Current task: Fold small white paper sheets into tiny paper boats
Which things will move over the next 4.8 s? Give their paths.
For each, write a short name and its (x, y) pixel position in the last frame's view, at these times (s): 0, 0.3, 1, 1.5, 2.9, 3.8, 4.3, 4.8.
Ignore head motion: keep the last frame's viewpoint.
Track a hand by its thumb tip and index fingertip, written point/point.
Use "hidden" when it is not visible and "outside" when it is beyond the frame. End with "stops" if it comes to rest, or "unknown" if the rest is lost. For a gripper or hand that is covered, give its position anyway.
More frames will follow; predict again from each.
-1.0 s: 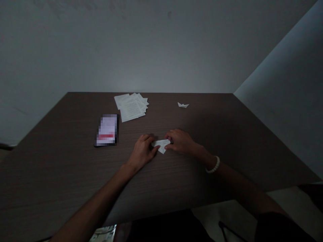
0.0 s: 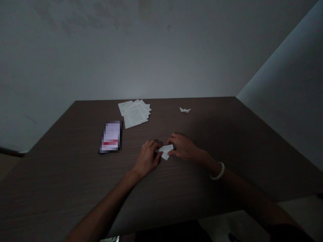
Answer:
small folded white paper: (166, 151) (165, 150) (160, 146) (161, 146) (161, 147) (160, 147) (161, 147) (163, 145)
left hand: (161, 153)/(161, 149) (161, 151)/(162, 146) (157, 147)/(156, 143) (156, 147)/(156, 144) (157, 146)/(157, 147) (152, 150)/(156, 149) (153, 153)/(157, 150) (158, 156)/(161, 148)
right hand: (169, 154)/(168, 147) (168, 153)/(168, 146) (164, 149)/(162, 142) (165, 149)/(162, 143) (162, 146)/(162, 146) (167, 146)/(163, 146) (171, 147)/(163, 147) (170, 148)/(163, 144)

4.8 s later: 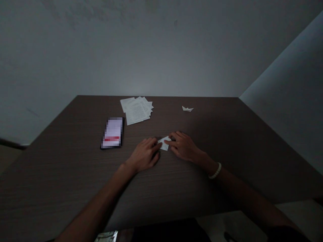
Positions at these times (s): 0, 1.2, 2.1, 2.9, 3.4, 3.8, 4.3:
left hand: (159, 153)/(162, 146) (160, 152)/(162, 147) (159, 152)/(161, 147) (161, 153)/(161, 151) (157, 152)/(159, 153) stops
right hand: (171, 146)/(165, 142) (164, 141)/(167, 141) (170, 138)/(170, 138) (166, 141)/(166, 141) (164, 142)/(166, 142) (162, 146)/(166, 141) (161, 145)/(165, 142)

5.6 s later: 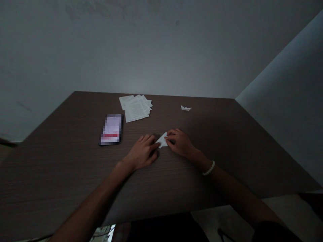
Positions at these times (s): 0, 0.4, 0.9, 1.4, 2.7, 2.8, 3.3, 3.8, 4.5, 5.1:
left hand: (158, 153)/(161, 146) (157, 152)/(157, 152) (160, 153)/(161, 152) (161, 148)/(158, 149) (158, 148)/(159, 141) (158, 147)/(159, 140) (157, 143)/(158, 143) (155, 146)/(158, 147) (158, 147)/(158, 148) (160, 146)/(159, 147)
right hand: (167, 140)/(164, 140) (167, 141)/(164, 140) (169, 142)/(166, 139) (170, 142)/(168, 137) (170, 145)/(171, 144) (169, 144)/(171, 144) (169, 142)/(167, 143) (169, 146)/(168, 146) stops

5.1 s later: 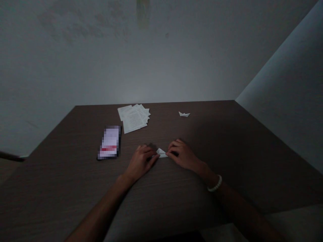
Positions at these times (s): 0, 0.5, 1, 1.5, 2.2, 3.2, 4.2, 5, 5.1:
left hand: (159, 156)/(158, 157) (159, 155)/(157, 157) (158, 155)/(157, 158) (158, 156)/(157, 157) (158, 155)/(157, 156) (153, 155)/(156, 156) (160, 166)/(166, 163) (162, 163)/(167, 158) (165, 163)/(167, 158)
right hand: (167, 154)/(168, 156) (166, 153)/(170, 154) (166, 153)/(170, 154) (166, 153)/(170, 154) (166, 159)/(161, 160) (169, 158)/(164, 159) (172, 152)/(169, 153) stops

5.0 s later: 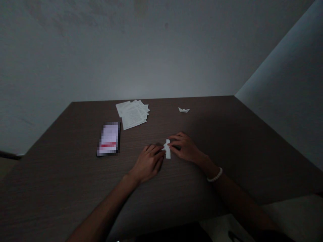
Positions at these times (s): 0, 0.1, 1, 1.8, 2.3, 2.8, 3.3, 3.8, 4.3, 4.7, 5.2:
left hand: (163, 158)/(168, 153) (165, 159)/(167, 154) (166, 159)/(168, 160) (166, 161)/(168, 162) (166, 160)/(168, 160) (164, 156)/(164, 153) (160, 153)/(162, 156) (161, 152)/(162, 156) (163, 154)/(163, 156) (162, 152)/(162, 155) (160, 152)/(158, 155)

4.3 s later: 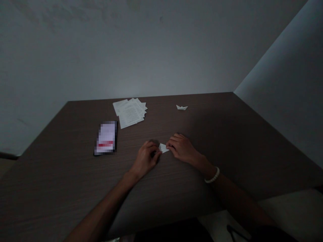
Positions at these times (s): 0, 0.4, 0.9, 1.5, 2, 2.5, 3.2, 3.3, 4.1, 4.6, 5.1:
left hand: (160, 152)/(160, 154) (160, 151)/(159, 153) (158, 151)/(155, 153) (152, 151)/(154, 151) (158, 159)/(162, 153) (158, 158)/(162, 153) (154, 158)/(159, 153) (155, 159)/(160, 154) (155, 157)/(160, 150) stops
right hand: (167, 147)/(168, 148) (167, 147)/(168, 148) (167, 149)/(165, 151) (168, 152)/(162, 154) (170, 148)/(163, 152) (170, 148)/(164, 152) (170, 148)/(163, 152) (171, 148)/(163, 152) (168, 154)/(162, 153) (168, 155)/(161, 151) (174, 157)/(169, 156)

